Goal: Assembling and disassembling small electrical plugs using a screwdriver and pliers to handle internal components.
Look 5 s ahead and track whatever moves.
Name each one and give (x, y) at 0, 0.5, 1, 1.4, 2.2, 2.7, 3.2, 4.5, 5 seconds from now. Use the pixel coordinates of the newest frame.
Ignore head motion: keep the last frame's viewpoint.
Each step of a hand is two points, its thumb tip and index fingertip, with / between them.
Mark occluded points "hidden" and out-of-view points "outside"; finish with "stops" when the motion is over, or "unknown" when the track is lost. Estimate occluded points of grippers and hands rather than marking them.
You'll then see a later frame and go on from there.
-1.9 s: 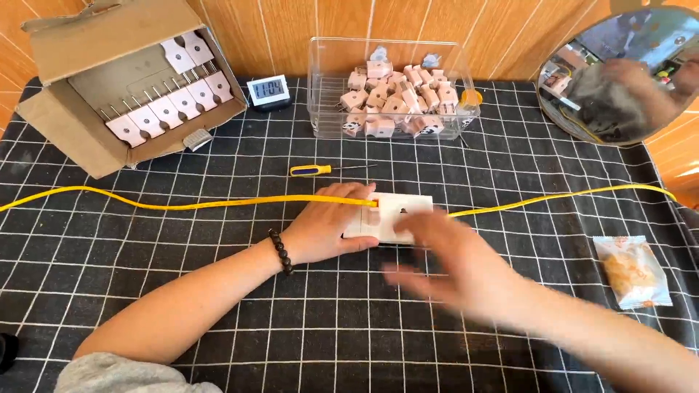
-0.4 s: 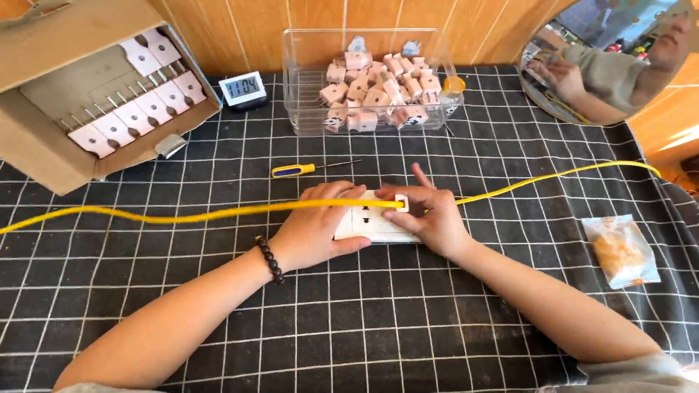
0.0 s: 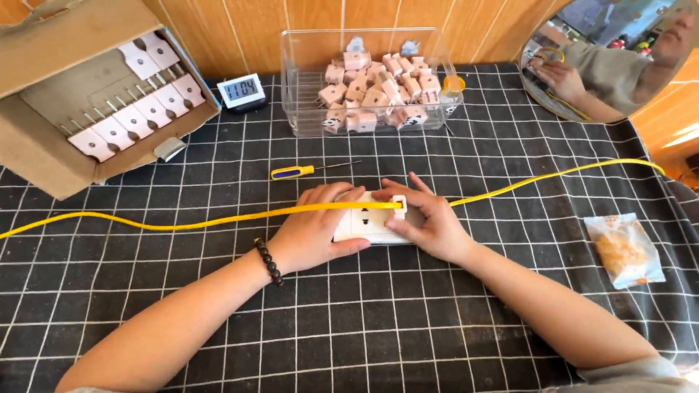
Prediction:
left hand: (363, 245)/(364, 191) (362, 243)/(362, 186) (361, 241)/(362, 183) (361, 241)/(363, 184) (361, 241)/(362, 179) (361, 240)/(361, 177) (360, 240)/(358, 175) (360, 241)/(362, 186) (360, 240)/(363, 185)
right hand: (381, 227)/(376, 198) (383, 250)/(390, 174) (385, 248)/(383, 174) (385, 248)/(379, 187) (385, 247)/(386, 171) (384, 248)/(386, 166) (384, 247)/(387, 167) (382, 247)/(378, 187) (383, 247)/(379, 189)

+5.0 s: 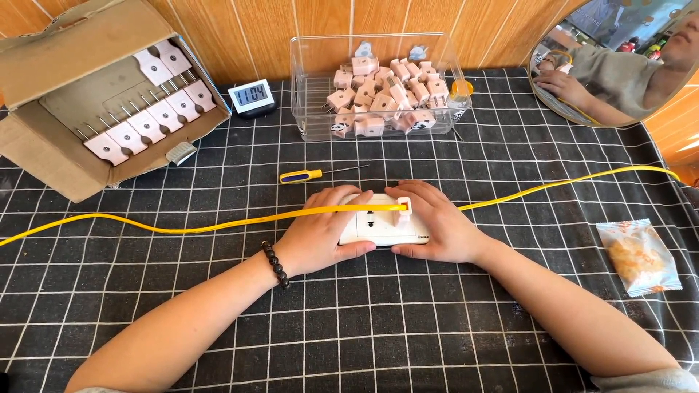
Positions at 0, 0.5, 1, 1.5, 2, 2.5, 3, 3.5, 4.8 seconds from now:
right hand: (393, 254)/(390, 195) (393, 255)/(390, 193) (394, 255)/(393, 185) (394, 255)/(400, 172) (394, 255)/(397, 175) (394, 255)/(399, 173) (394, 255)/(394, 183) stops

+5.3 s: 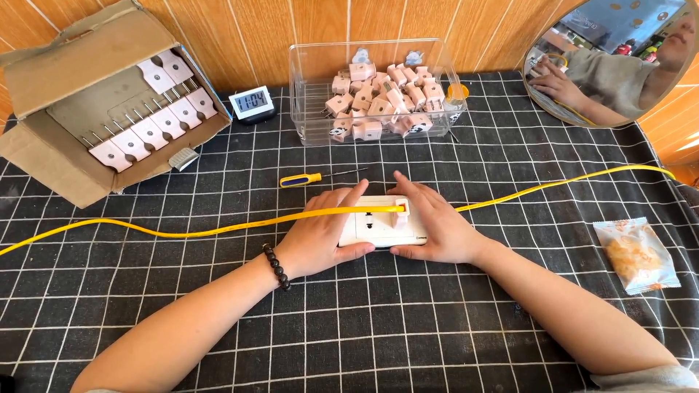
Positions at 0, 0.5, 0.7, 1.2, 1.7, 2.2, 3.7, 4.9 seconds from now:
right hand: (392, 256)/(392, 176) (392, 256)/(391, 181) (391, 254)/(387, 199) stops

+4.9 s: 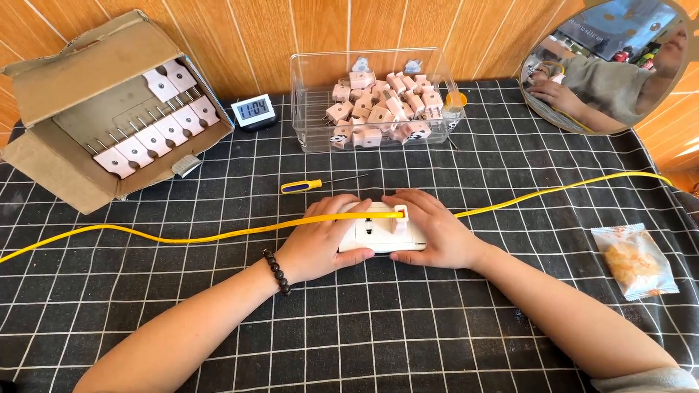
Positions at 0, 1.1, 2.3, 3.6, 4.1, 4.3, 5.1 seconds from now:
right hand: (390, 260)/(386, 205) (390, 260)/(386, 204) (391, 260)/(388, 194) (390, 258)/(385, 200) (389, 258)/(385, 200) (390, 260)/(389, 185) (390, 259)/(386, 202)

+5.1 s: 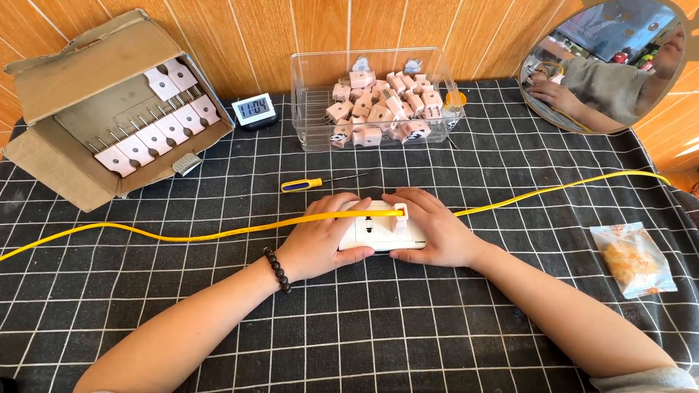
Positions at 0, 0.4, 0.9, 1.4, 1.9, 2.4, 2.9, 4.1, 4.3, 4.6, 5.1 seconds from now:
white power strip: (381, 226) (382, 226) (382, 226) (382, 227) (381, 226) (381, 226) (381, 227) (403, 222) (470, 191) (492, 175) (492, 176)
pink plug with yellow cable: (401, 216) (401, 216) (401, 216) (401, 216) (401, 216) (401, 216) (401, 216) (384, 261) (390, 247) (375, 229) (384, 220)
left hand: (369, 252)/(371, 197) (369, 252)/(370, 195) (369, 252)/(371, 195) (370, 253)/(370, 193) (369, 252)/(369, 193) (368, 253)/(365, 190) (369, 253)/(367, 192) (372, 293)/(395, 279) (385, 275)/(400, 256) (376, 256)/(389, 236) (381, 271)/(397, 230)
right hand: (391, 259)/(387, 202) (390, 259)/(387, 196) (391, 259)/(388, 198) (391, 259)/(388, 201) (390, 259)/(387, 202) (390, 260)/(387, 197) (389, 259)/(387, 203) (411, 254)/(418, 193) (460, 225)/(498, 169) (480, 196)/(523, 163) (396, 200)/(377, 226)

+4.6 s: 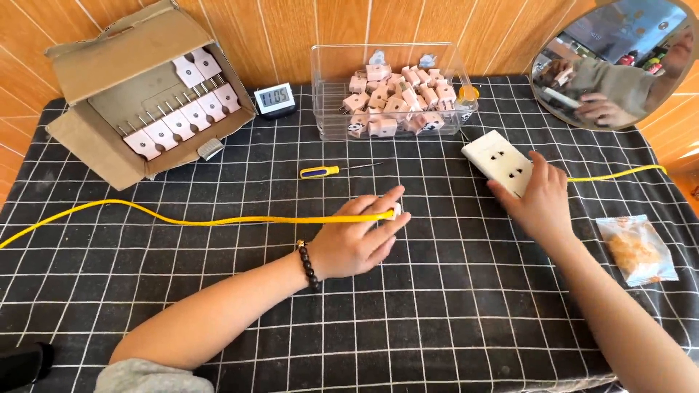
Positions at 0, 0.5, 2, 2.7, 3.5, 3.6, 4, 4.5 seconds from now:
pink plug with yellow cable: (394, 211) (402, 204) (421, 188) (413, 187) stops
yellow-handled screwdriver: (336, 169) (336, 169) (368, 192) (367, 190) (363, 188) stops
left hand: (395, 237)/(408, 217) (399, 251)/(416, 211) (359, 199)/(371, 192) (358, 199)/(372, 188) (353, 191)/(363, 178) (349, 186)/(357, 185) (346, 186)/(353, 184) (356, 191)/(361, 176)
right hand: (492, 185)/(535, 154) (412, 186)/(393, 211) (433, 173)/(408, 167) (421, 182)/(411, 167) stops

